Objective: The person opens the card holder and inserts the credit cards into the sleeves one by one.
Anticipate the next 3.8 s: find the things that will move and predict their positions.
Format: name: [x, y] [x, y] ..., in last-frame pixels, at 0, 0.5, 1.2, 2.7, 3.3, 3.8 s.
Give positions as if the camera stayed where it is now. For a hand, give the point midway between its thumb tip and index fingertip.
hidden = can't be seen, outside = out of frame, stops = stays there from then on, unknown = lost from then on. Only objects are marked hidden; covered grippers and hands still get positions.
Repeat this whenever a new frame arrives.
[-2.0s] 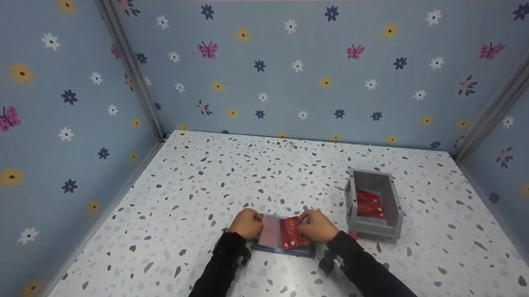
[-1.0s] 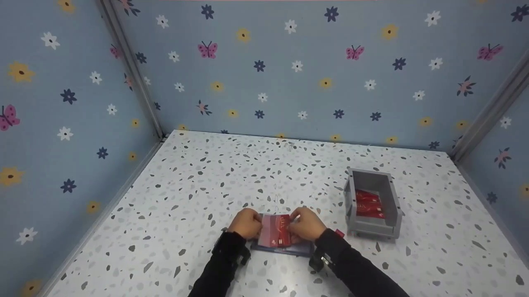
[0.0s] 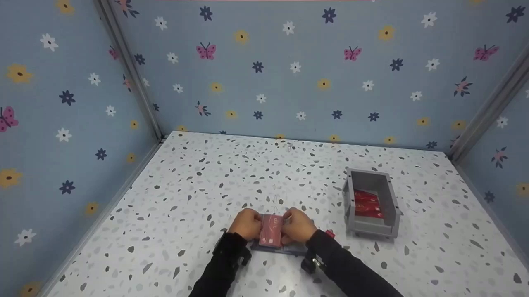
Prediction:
left hand: [256, 221] [259, 224] [271, 228] stops
right hand: [276, 220] [279, 219] [308, 187] [354, 199] [353, 199] [353, 193]

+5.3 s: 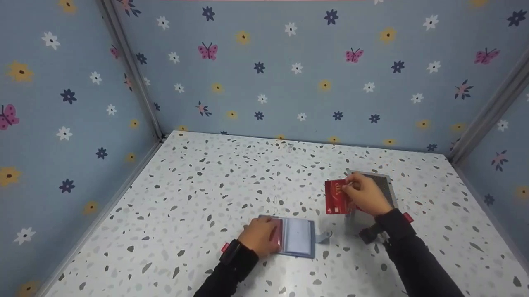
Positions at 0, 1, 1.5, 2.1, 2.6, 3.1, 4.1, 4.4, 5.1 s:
red credit card: [337, 196] [311, 227] [312, 227] [310, 227] [301, 224] [283, 222] [279, 233] [286, 234] [297, 236]
left hand: [272, 231] [276, 228] [289, 214] [296, 215] [288, 210] [270, 207] [266, 218] [272, 223] [282, 229]
right hand: [338, 183] [312, 214] [314, 215] [313, 216] [310, 216] [305, 225] [303, 233] stops

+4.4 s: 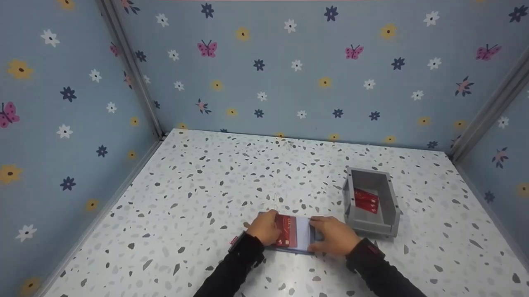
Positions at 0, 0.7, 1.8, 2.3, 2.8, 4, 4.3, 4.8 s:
red credit card: [286, 231] [297, 233] stops
left hand: [272, 220] [282, 226] [275, 228] stops
right hand: [303, 231] [302, 231] [302, 223] [320, 192] [348, 173] [354, 191] [355, 194] [356, 195]

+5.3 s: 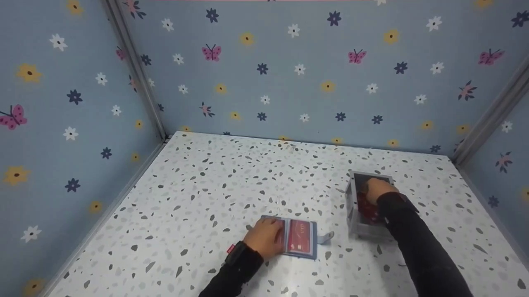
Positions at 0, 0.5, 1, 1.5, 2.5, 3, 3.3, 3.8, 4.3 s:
red credit card: [366, 206] [368, 185] [340, 193] [322, 220] [323, 231] stops
left hand: [276, 231] [277, 232] [277, 230] [277, 231] [281, 230] [303, 235] [304, 236] [299, 226] [276, 213]
right hand: [360, 190] [368, 174] [343, 183] [324, 209] [324, 220] stops

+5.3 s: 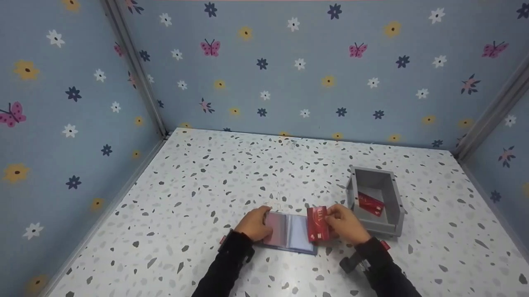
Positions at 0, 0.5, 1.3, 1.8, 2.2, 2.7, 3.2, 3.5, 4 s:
red credit card: [318, 224] [304, 229] [293, 230] [286, 229] [280, 229] [277, 228] [278, 229] [277, 229] [283, 231]
left hand: [263, 217] [262, 217] [260, 213] [260, 212] [260, 212] [262, 212] [266, 215] [269, 218] [278, 225]
right hand: [320, 214] [303, 216] [292, 220] [288, 219] [283, 219] [283, 217] [283, 218] [285, 216] [292, 198]

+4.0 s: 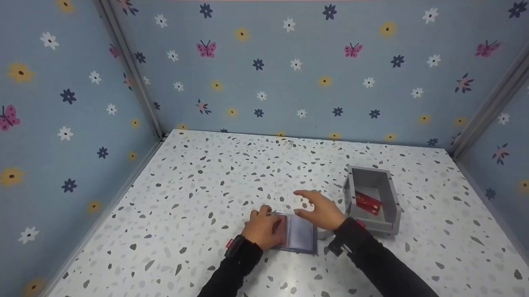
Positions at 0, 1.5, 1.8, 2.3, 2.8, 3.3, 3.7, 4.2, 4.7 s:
red credit card: [368, 203] [368, 203] [368, 203] [367, 204] [366, 205] [365, 205] [371, 202] [379, 182] [339, 202]
right hand: [290, 198] [352, 181] [352, 187] [356, 196] [355, 196] [354, 190] [359, 186] [376, 169] [341, 191]

